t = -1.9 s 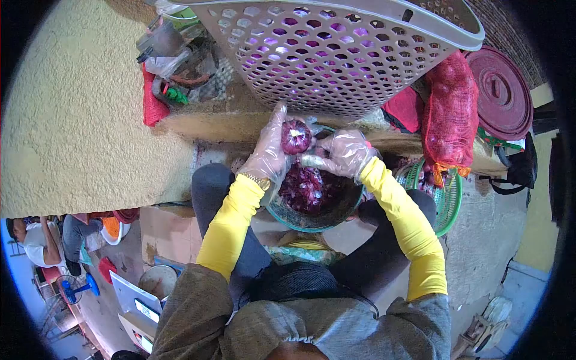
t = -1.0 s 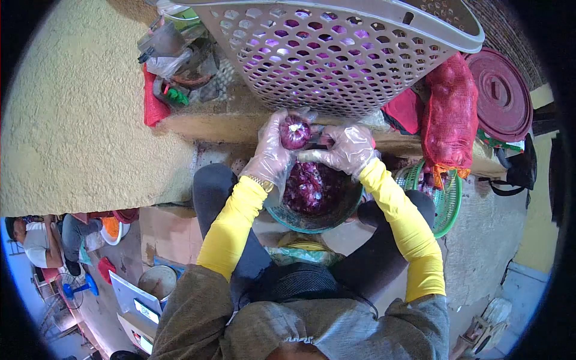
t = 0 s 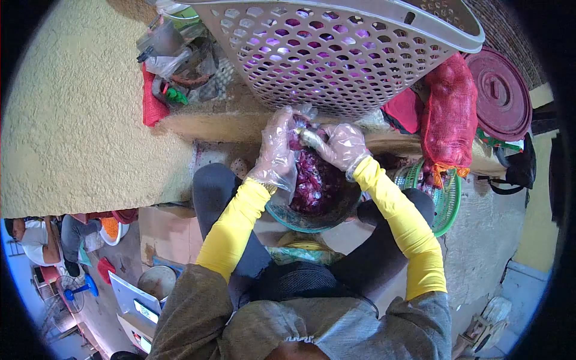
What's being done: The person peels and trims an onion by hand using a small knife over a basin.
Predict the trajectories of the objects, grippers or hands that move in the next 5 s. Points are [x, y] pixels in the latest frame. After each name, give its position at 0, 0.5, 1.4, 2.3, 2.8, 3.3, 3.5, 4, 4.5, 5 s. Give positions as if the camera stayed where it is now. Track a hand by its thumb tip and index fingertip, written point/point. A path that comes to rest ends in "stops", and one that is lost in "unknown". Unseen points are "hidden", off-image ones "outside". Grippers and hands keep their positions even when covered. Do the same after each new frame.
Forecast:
red onion: [298, 131] [299, 138] [282, 129] [298, 131] [298, 130] [289, 128] [290, 129] [296, 134] stops
small knife with pink handle: [321, 134] [321, 141] [320, 156] [321, 135] [322, 134] [321, 150] [320, 141] [322, 144] [324, 137] [322, 139]
left hand: [290, 112]/[300, 118] [292, 112]/[305, 118] [278, 107]/[286, 107] [286, 111]/[297, 114] [287, 111]/[297, 111] [278, 105]/[294, 104] [277, 107]/[293, 104] [286, 111]/[302, 111] stops
right hand: [304, 140]/[318, 138] [305, 151]/[322, 147] [306, 170]/[322, 157] [302, 146]/[317, 129] [304, 140]/[319, 138] [306, 162]/[319, 152] [308, 153]/[316, 137] [305, 162]/[318, 138] [305, 151]/[320, 133] [305, 146]/[318, 145]

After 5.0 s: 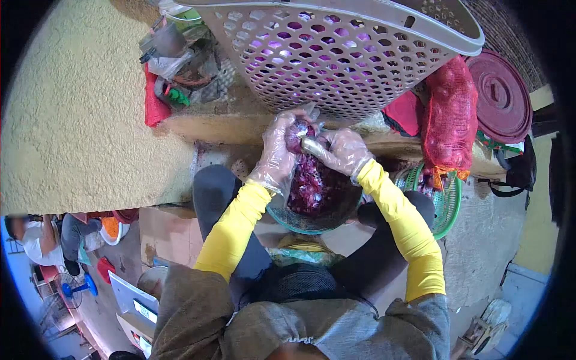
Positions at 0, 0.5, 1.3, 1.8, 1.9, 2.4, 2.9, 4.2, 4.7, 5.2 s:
left hand: [289, 114]/[302, 112] [288, 114]/[302, 111] [289, 114]/[300, 112] [287, 110]/[299, 116] [286, 110]/[298, 115] [289, 114]/[302, 119] [289, 114]/[301, 119] [287, 111]/[301, 114] [281, 112]/[295, 116] [274, 110]/[289, 116]
right hand: [306, 148]/[319, 148] [306, 151]/[323, 136] [305, 145]/[320, 139] [301, 152]/[319, 137] [302, 151]/[320, 138] [303, 151]/[318, 135] [304, 147]/[315, 144] [302, 147]/[312, 145] [299, 150]/[321, 142] [300, 145]/[309, 143]

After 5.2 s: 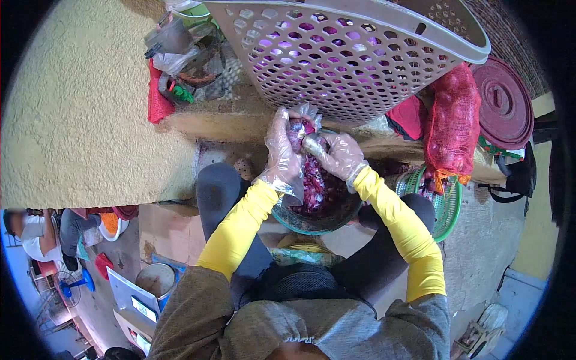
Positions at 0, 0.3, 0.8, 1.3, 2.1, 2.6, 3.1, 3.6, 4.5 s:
left hand: [280, 110]/[295, 116] [275, 103]/[292, 110] [280, 108]/[297, 117] [277, 105]/[292, 113] [281, 107]/[301, 114] [280, 107]/[305, 115] [280, 109]/[301, 118] [277, 106]/[299, 114] [285, 105]/[307, 118]
right hand: [306, 146]/[314, 144] [306, 157]/[319, 153] [303, 150]/[325, 143] [302, 155]/[314, 156] [305, 152]/[321, 131] [305, 153]/[325, 136] [306, 145]/[321, 145] [307, 152]/[321, 143] [304, 157]/[321, 135]

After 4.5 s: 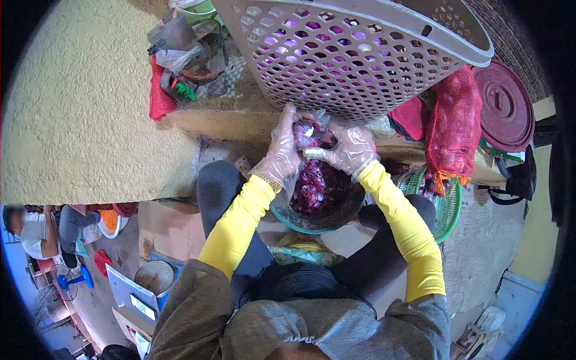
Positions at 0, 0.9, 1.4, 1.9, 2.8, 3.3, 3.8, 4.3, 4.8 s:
small knife with pink handle: [328, 139] [328, 137] [326, 137] [324, 138] [328, 139] [328, 147] [326, 155] [328, 137] [326, 138]
left hand: [289, 104]/[310, 117] [290, 108]/[305, 113] [284, 106]/[301, 113] [279, 106]/[298, 114] [285, 103]/[314, 123] [289, 106]/[317, 125] [286, 105]/[313, 123] stops
right hand: [307, 156]/[324, 134] [306, 151]/[323, 134] [306, 150]/[324, 136] [306, 145]/[319, 144] [313, 161]/[323, 131] [314, 163]/[325, 140] [314, 171]/[330, 157] [311, 154]/[329, 132] [311, 149]/[331, 137]

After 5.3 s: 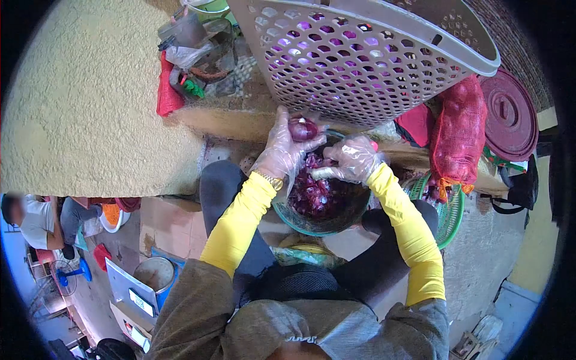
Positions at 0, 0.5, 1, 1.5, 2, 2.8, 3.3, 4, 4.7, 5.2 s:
small knife with pink handle: [330, 161] [334, 139] [335, 139] [332, 140] [327, 159] [335, 142] [329, 160] [331, 139] [330, 141] [332, 146]
left hand: [283, 106]/[304, 116] [294, 110]/[315, 112] [297, 110]/[316, 114] [296, 112]/[311, 118] [285, 103]/[308, 102] [295, 107]/[318, 112] [288, 106]/[317, 110] [281, 108]/[306, 115] [289, 111]/[309, 114] [292, 106]/[308, 109]
right hand: [317, 176]/[336, 162] [315, 158]/[332, 138] [316, 157]/[334, 138] [314, 148]/[331, 144] [315, 172]/[336, 163] [315, 155]/[331, 136] [316, 175]/[333, 163] [310, 152]/[330, 141] [314, 143]/[320, 146] [314, 156]/[333, 145]

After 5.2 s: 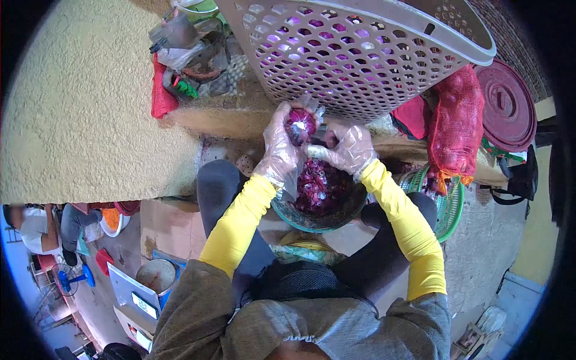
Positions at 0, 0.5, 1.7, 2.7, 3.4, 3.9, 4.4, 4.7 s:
red onion: [300, 125] [305, 128] [301, 128] [298, 130] [305, 132] stops
left hand: [285, 102]/[301, 105] [289, 104]/[306, 110] [276, 97]/[304, 104] [271, 101]/[299, 108] [280, 102]/[307, 115] [286, 102]/[312, 121] stops
right hand: [309, 153]/[328, 141] [308, 148]/[321, 129] [310, 155]/[333, 134] [309, 169]/[329, 146] [309, 150]/[328, 143] [315, 151]/[333, 150] [311, 163]/[329, 149] [308, 157]/[325, 136]

